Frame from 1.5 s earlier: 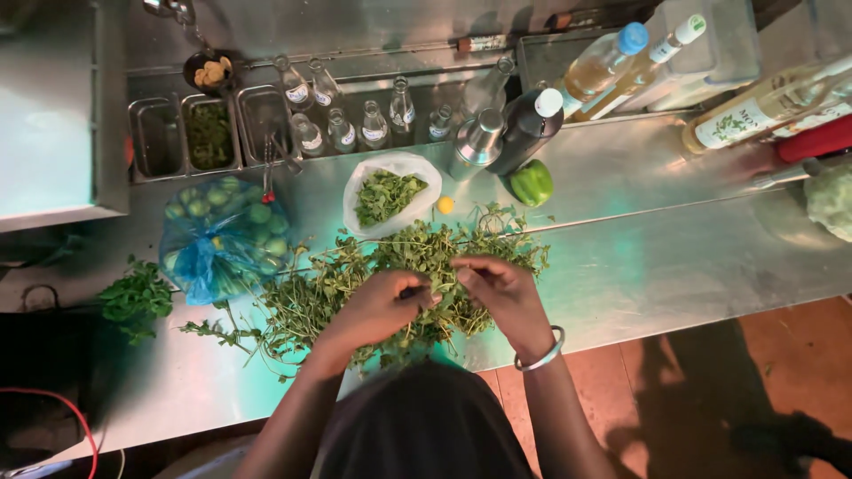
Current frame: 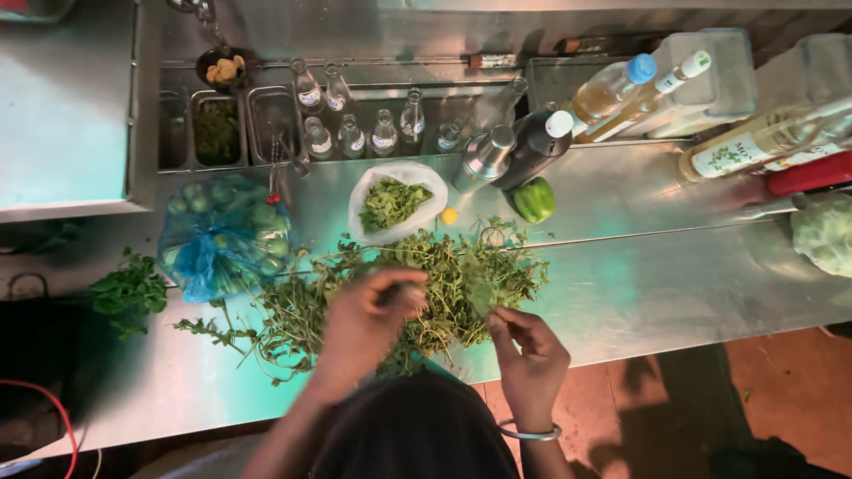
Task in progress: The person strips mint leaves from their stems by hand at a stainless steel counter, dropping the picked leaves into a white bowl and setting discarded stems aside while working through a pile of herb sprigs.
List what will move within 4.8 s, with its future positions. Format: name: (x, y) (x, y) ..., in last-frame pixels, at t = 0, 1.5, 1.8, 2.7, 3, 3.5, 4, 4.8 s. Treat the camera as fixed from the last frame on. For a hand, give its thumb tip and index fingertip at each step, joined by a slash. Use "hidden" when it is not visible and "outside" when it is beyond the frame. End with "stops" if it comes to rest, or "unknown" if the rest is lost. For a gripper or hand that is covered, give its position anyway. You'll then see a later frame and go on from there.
mint sprig: (485, 295) (465, 315) (467, 319) (442, 311) (455, 309) (445, 292) (460, 317) (448, 318)
left hand: (405, 283)/(410, 266) (411, 291)/(411, 277) (429, 314)/(437, 290) (402, 276)/(406, 267) (410, 297)/(416, 285) (450, 322)/(448, 310) (454, 305)/(457, 294) (439, 318)/(437, 313)
right hand: (494, 320)/(501, 311) (482, 333)/(485, 324) (500, 322)/(498, 309) (462, 324)/(458, 321) (475, 312)/(479, 303) (470, 315)/(472, 301) (479, 324)/(469, 322) (472, 322)/(463, 309)

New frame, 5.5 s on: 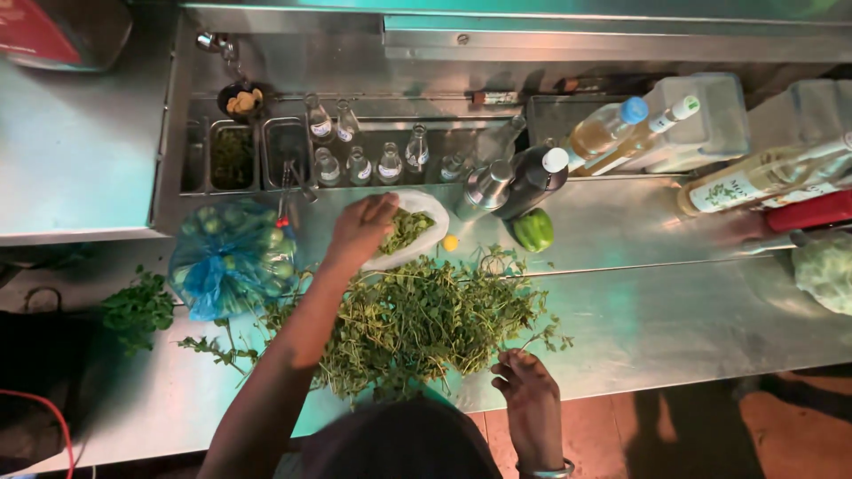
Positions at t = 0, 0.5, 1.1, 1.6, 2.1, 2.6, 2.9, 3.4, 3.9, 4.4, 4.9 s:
long branching mint sprig: hidden hidden (412, 293) (402, 312) (397, 316) (427, 303) (445, 301) (452, 309) (458, 316) (466, 332) (469, 333)
left hand: (395, 208)/(395, 205) (393, 327)/(396, 312) (412, 325)/(391, 281) (388, 342)/(382, 301) (395, 349)/(390, 312) (414, 326)/(406, 295) (418, 325)/(414, 303) (426, 327)/(421, 296) (373, 296)/(374, 287) (414, 301)/(418, 303) (349, 276)/(349, 268)
right hand: (518, 360)/(516, 357) (521, 357)/(535, 342) (467, 415)/(474, 397) (454, 399)/(457, 376) (429, 369)/(439, 336) (431, 339)/(429, 348) (441, 331)/(435, 331) (445, 330)/(444, 330) (469, 337)/(467, 334) (485, 344)/(484, 333) (487, 342)/(483, 335)

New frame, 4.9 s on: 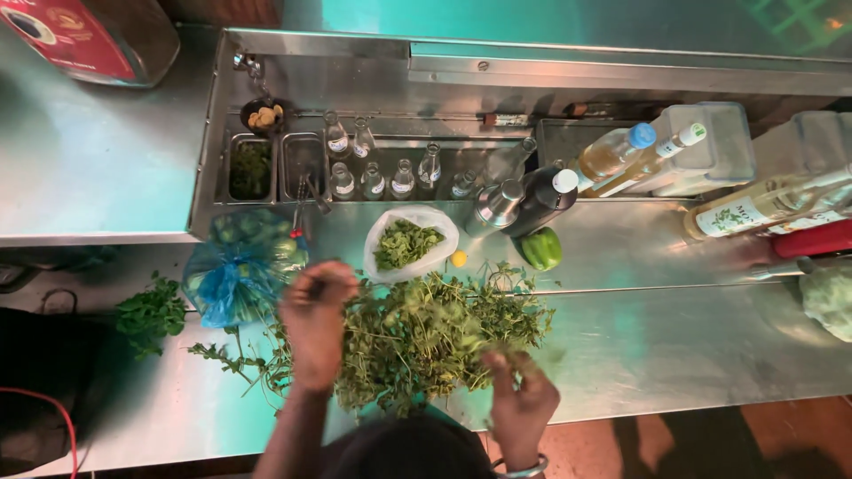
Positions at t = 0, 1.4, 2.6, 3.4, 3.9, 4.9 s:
long branching mint sprig: (477, 343) (471, 352) (491, 357) (500, 372) (550, 376) (538, 361)
left hand: (360, 284)/(360, 276) (405, 327)/(408, 325) (429, 281)/(433, 257) (409, 300)/(418, 292) (420, 317)/(429, 317) (424, 318)/(436, 317)
right hand: (493, 353)/(490, 346) (483, 366)/(484, 354) (502, 368)/(504, 359) (512, 385)/(508, 375) (529, 372)/(534, 355) (523, 369)/(522, 366)

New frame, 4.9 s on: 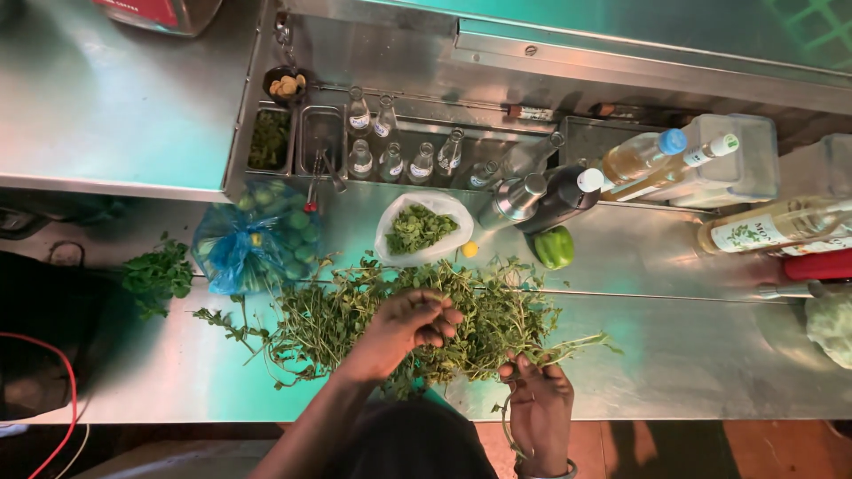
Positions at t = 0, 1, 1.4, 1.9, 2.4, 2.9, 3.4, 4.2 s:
leafy mint sprig: hidden (416, 283) (443, 308) (448, 350) (482, 366) (576, 349) (453, 326) (473, 339)
left hand: (434, 304)/(445, 305) (419, 284)/(418, 271) (421, 290)/(428, 281) (437, 327)/(449, 319) (453, 345)/(458, 299) (458, 339)/(460, 329) (453, 306)/(470, 288) (394, 271)/(398, 236)
right hand: (527, 363)/(527, 360) (533, 338)/(559, 324) (501, 346)/(516, 328) (483, 340)/(457, 341) (483, 371)/(478, 360) (588, 350)/(575, 337) (493, 341)/(484, 334) (466, 366)/(459, 371)

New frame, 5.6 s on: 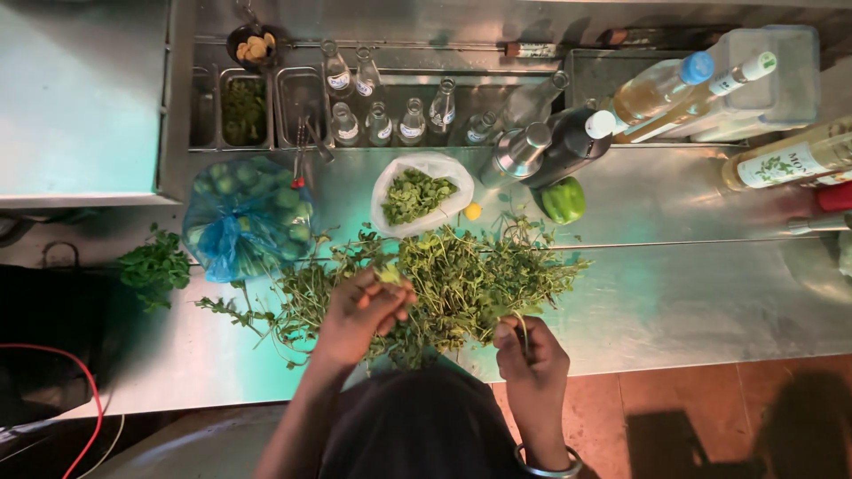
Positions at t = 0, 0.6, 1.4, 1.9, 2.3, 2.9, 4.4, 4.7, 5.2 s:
leafy mint sprig: (514, 311) (492, 320) (480, 319) (495, 326) (503, 329) (485, 343) (512, 313) (510, 307) (499, 312)
left hand: (392, 289)/(400, 286) (445, 314)/(433, 317) (454, 314)/(459, 303) (464, 330)/(462, 319) (465, 331)/(463, 320) (472, 344)/(478, 329) (444, 253)/(452, 241) (482, 324)/(484, 305) (470, 319)/(474, 315)
right hand: (499, 328)/(499, 325) (493, 325)/(481, 322) (474, 334)/(475, 334) (479, 330)/(485, 330) (476, 331)/(473, 329) (486, 337)/(489, 322) (533, 310)/(521, 306) (517, 309)/(503, 301) (524, 307)/(516, 303)

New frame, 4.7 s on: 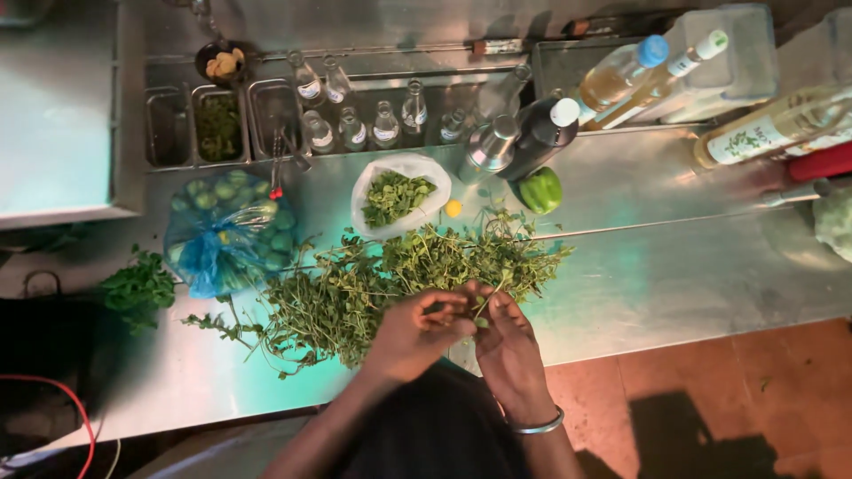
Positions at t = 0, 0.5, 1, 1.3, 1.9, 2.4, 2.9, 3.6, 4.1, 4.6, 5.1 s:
mint sprig: hidden hidden hidden hidden (411, 251) (416, 246) (434, 269) (441, 275) (432, 300) (448, 282) (449, 292)
left hand: (462, 320)/(463, 301) (452, 316)/(455, 312) (433, 311)/(441, 308) (371, 287)/(383, 285) (368, 316)/(377, 308) (401, 218)/(400, 198) (430, 278)/(426, 250) (436, 283)/(437, 280) (430, 282)/(432, 281) (428, 294)/(432, 280) (418, 304)/(417, 281)
right hand: (495, 302)/(481, 295) (501, 299)/(493, 296) (547, 306)/(546, 322) (522, 282)/(528, 270) (401, 257)/(412, 257) (409, 243)/(419, 239) (450, 261)/(448, 258) (475, 280)/(472, 270) (449, 310)/(445, 309) (452, 310)/(455, 296) (458, 312)/(464, 303)

